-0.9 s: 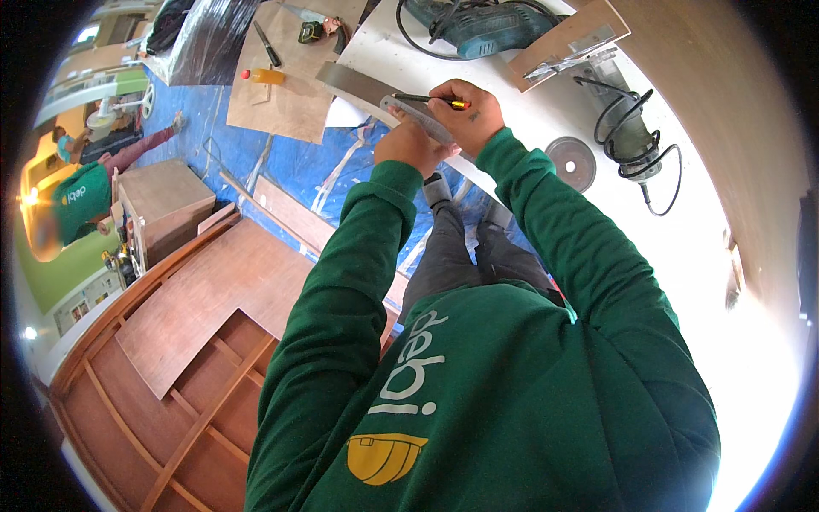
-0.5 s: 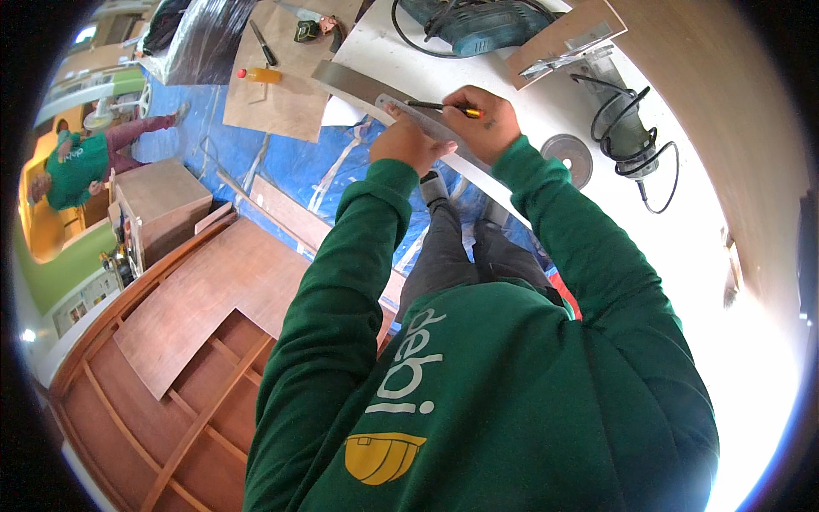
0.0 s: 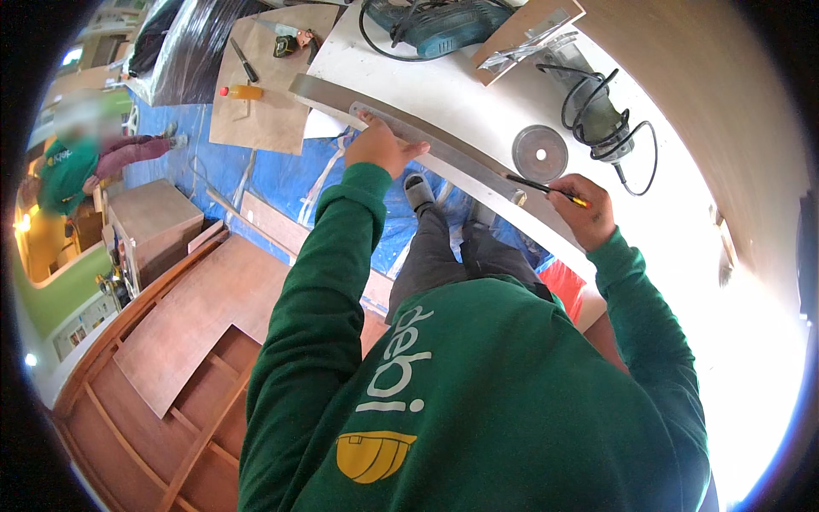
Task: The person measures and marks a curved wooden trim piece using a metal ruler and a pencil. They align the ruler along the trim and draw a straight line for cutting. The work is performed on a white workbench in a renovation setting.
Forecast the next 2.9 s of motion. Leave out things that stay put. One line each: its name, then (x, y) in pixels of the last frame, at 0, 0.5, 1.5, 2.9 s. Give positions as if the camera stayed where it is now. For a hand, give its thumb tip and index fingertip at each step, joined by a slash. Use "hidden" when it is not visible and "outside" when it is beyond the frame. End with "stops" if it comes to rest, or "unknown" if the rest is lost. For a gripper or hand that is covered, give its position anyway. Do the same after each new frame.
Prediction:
long metal ruler: (484, 169) (495, 174) (455, 144) (443, 153)
black and yellow pencil: (548, 189) (585, 245) hidden (551, 319)
left hand: (427, 147)/(352, 113) (425, 145)/(354, 110) (377, 143)/(366, 105) (342, 114)/(362, 88)
right hand: (554, 196)/(552, 189) (597, 195)/(587, 211) (537, 205)/(545, 214) (591, 285)/(596, 282)

